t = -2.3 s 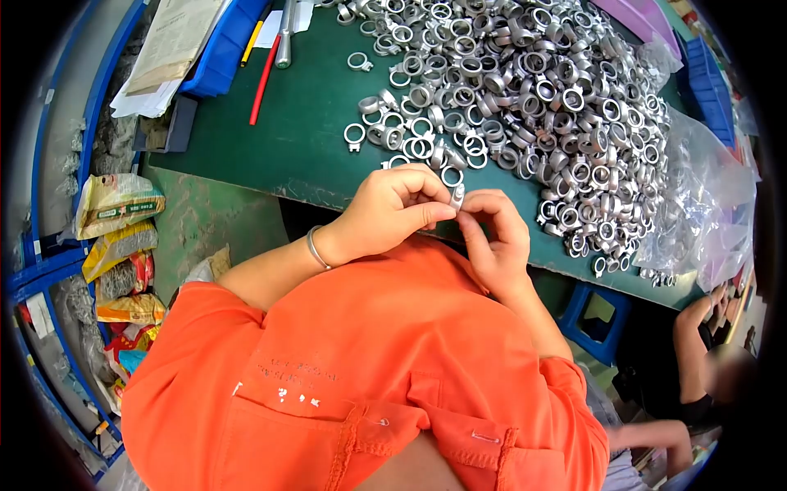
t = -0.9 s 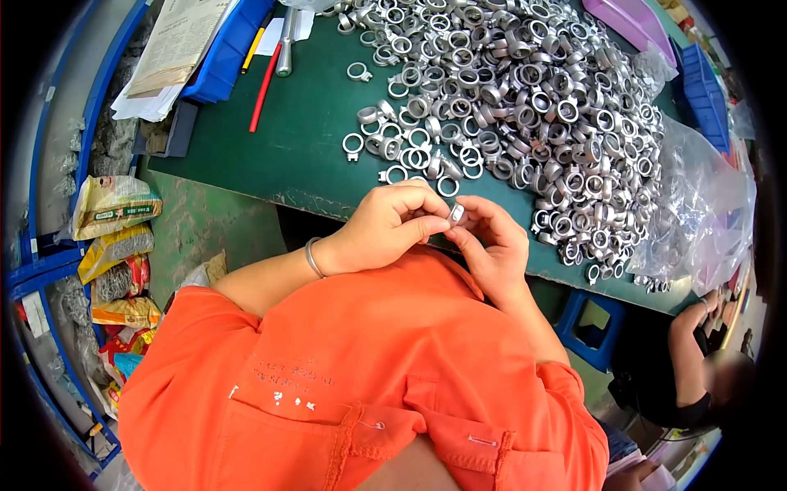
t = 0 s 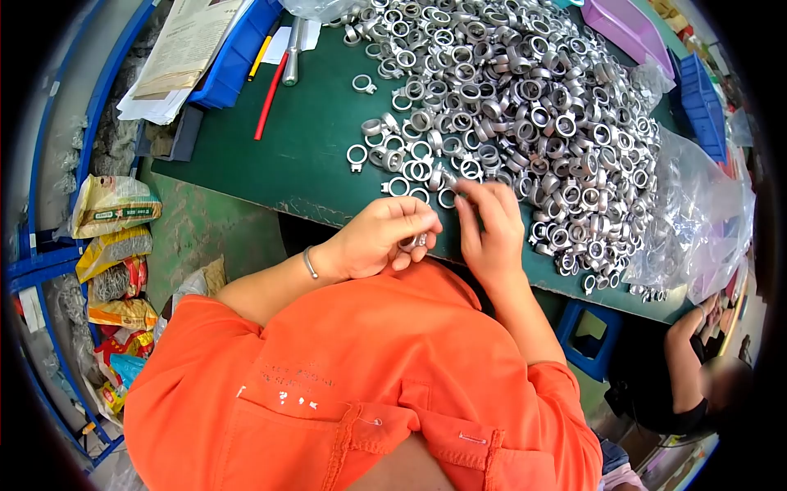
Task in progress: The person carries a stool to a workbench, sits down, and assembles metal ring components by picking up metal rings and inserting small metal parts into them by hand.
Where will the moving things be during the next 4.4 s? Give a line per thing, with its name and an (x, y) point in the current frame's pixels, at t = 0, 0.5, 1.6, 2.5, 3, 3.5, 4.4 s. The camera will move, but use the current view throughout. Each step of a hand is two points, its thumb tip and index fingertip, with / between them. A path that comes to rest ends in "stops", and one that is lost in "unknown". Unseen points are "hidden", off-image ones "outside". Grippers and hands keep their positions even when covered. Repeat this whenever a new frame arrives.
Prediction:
silver metal ring: (413, 241) (407, 216) hidden (410, 224) (403, 217) (393, 228) (396, 223)
silver metal ring: (450, 180) (447, 210) hidden (416, 224) (410, 216) (400, 226) (403, 223)
silver metal ring: (448, 198) (448, 198) (447, 200) (455, 219) (455, 224) (409, 221) (411, 220)
silver metal ring: (435, 179) (435, 179) (435, 179) (435, 179) (435, 179) (434, 179) (440, 220)
left hand: (427, 211)/(435, 227) (439, 220)/(439, 218) (423, 206)/(425, 215) (438, 234)/(440, 224) (431, 223)/(436, 212) (407, 196)/(414, 204) (433, 235)/(433, 225)
right hand: (463, 202)/(465, 190) (447, 229)/(451, 222) (454, 216)/(454, 204) (448, 233)/(451, 207) (448, 234)/(465, 215) (438, 191)/(446, 184) (444, 219)/(440, 204)

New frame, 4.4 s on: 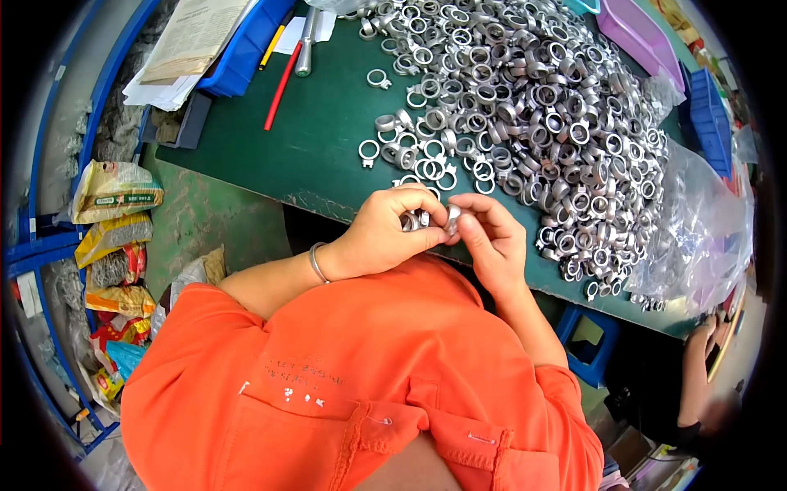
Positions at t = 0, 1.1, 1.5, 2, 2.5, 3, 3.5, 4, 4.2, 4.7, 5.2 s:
silver metal ring: (408, 222) (344, 254) hidden hidden hidden hidden hidden hidden hidden hidden hidden
silver metal ring: (416, 222) (352, 255) hidden hidden hidden hidden hidden hidden hidden hidden hidden
silver metal ring: (423, 220) (360, 255) hidden hidden hidden hidden hidden hidden hidden hidden hidden
silver metal ring: (453, 221) (367, 255) hidden hidden hidden hidden hidden hidden hidden hidden hidden
silver metal ring: (446, 179) (455, 191) (459, 227) (468, 237) (463, 237) (433, 225) (399, 207) (409, 219) (399, 212) (371, 188) (390, 208)
silver metal ring: hidden hidden (455, 175) (455, 175) (455, 175) (455, 175) (437, 202) (447, 218) (453, 210) (382, 212) hidden
silver metal ring: (430, 194) (430, 194) (430, 194) (430, 194) (430, 194) (430, 194) (430, 194) (430, 194) (430, 194) (427, 200) (438, 212)
left hand: (444, 235)/(445, 225) (363, 231)/(374, 241) (392, 202)/(407, 208) (371, 261)/(373, 249) (442, 240)/(448, 228) (426, 202)/(441, 202) (427, 211)/(426, 211) (435, 230)/(432, 223) (429, 213)/(427, 204) (395, 180)/(401, 182) (422, 209)/(427, 215)
right hand: (456, 220)/(452, 205) (453, 203)/(457, 194) (464, 240)/(464, 235) (468, 251)/(491, 234) (464, 243)/(481, 225) (441, 249)/(444, 235) (440, 225)/(444, 216) (456, 217)/(445, 204) (454, 222)/(460, 197) (435, 218)/(433, 205) (440, 225)/(438, 214)

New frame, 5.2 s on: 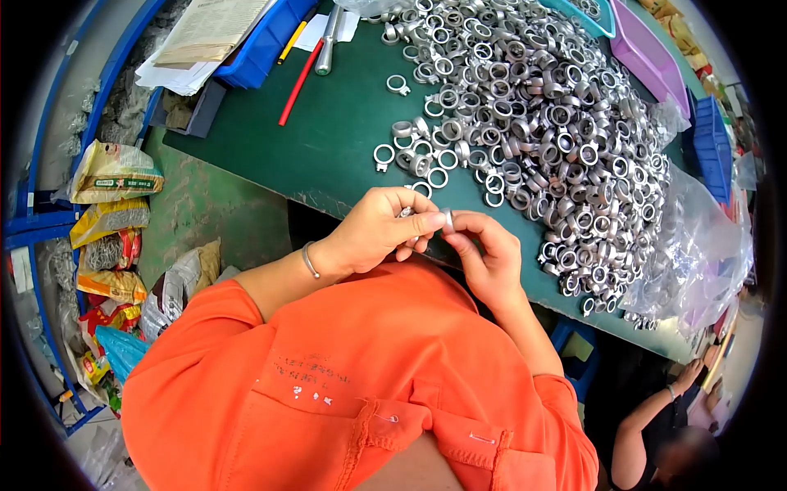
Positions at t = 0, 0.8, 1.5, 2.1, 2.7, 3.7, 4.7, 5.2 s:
silver metal ring: (405, 214) (407, 218) (409, 223) (411, 225) (404, 226) (381, 208) (387, 209) (395, 211)
silver metal ring: hidden hidden (418, 223) (419, 224) (414, 224) (393, 206) (399, 209) (405, 211)
silver metal ring: (448, 221) (453, 221) (452, 222) (458, 224) (456, 228) (415, 205) (424, 209) (413, 213)
silver metal ring: (421, 190) (421, 190) (421, 190) (421, 190) (421, 190) (446, 203) (456, 209) (451, 216)
left hand: (436, 217)/(439, 223) (438, 223)/(438, 227) (444, 230)/(446, 227) (444, 234)/(444, 229) (439, 237)/(443, 224) (409, 213)/(424, 194) (419, 213)/(434, 197) (433, 219)/(430, 220)
right hand: (451, 234)/(450, 222) (458, 238)/(466, 216) (451, 244)/(459, 212) (468, 232)/(480, 212) (466, 237)/(482, 220) (445, 215)/(451, 209) (457, 221)/(459, 211) (451, 229)/(456, 224)

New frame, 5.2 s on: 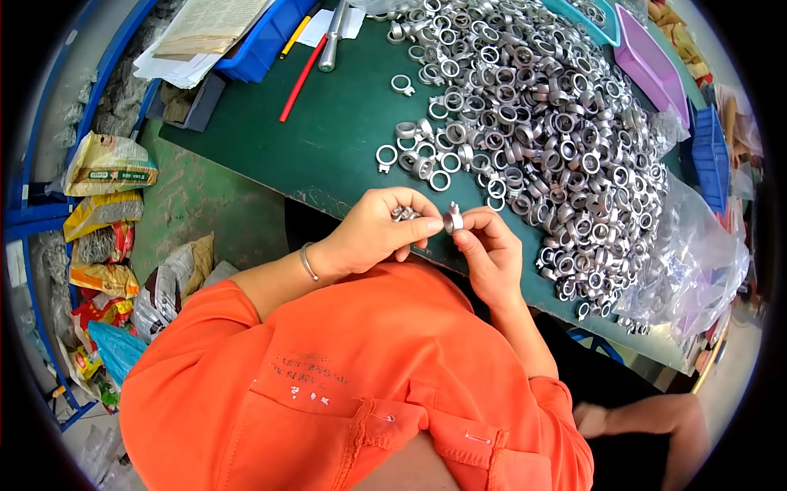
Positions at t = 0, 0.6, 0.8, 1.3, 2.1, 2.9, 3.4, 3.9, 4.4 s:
silver metal ring: (454, 220) (456, 222) (451, 223) (352, 272) hidden hidden hidden hidden hidden
silver metal ring: (439, 180) (439, 180) (439, 180) (440, 188) (462, 230) (468, 221) (390, 202) (409, 221) (412, 219)
silver metal ring: hidden hidden hidden (427, 173) (427, 173) (427, 173) (437, 185) (451, 212) (452, 219)
left hand: (437, 223)/(434, 224) (440, 236)/(441, 229) (437, 236)/(445, 224) (358, 256)/(368, 258) (367, 265)/(368, 258) (453, 223)/(461, 219) (416, 208)/(412, 208) (438, 232)/(438, 224) (439, 231)/(439, 220)
right hand: (453, 233)/(458, 228) (478, 214)/(461, 209) (458, 223)/(456, 210) (445, 203)/(443, 191) (462, 246)/(462, 238) (470, 234)/(474, 220) (443, 195)/(445, 181) (449, 227)/(448, 205) (446, 233)/(456, 205)

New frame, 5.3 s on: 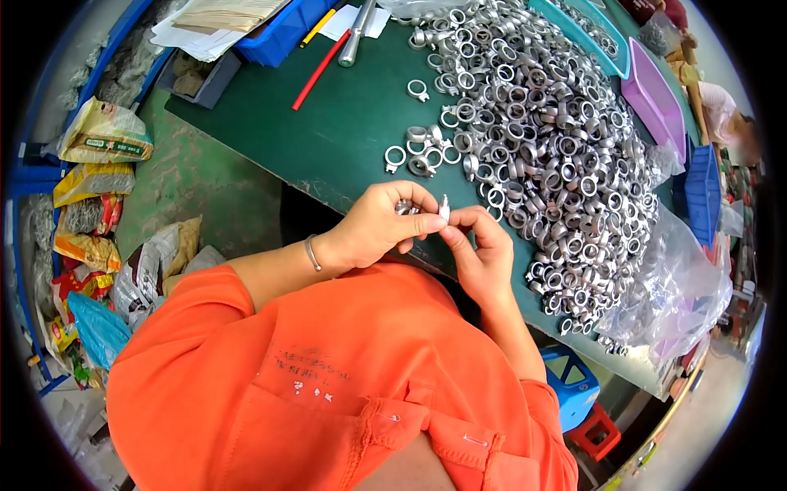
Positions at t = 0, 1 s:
silver metal ring: (444, 210) (401, 238)
left hand: (437, 220)/(436, 213) (420, 215)/(422, 222)
right hand: (444, 228)/(447, 224) (436, 194)/(441, 184)

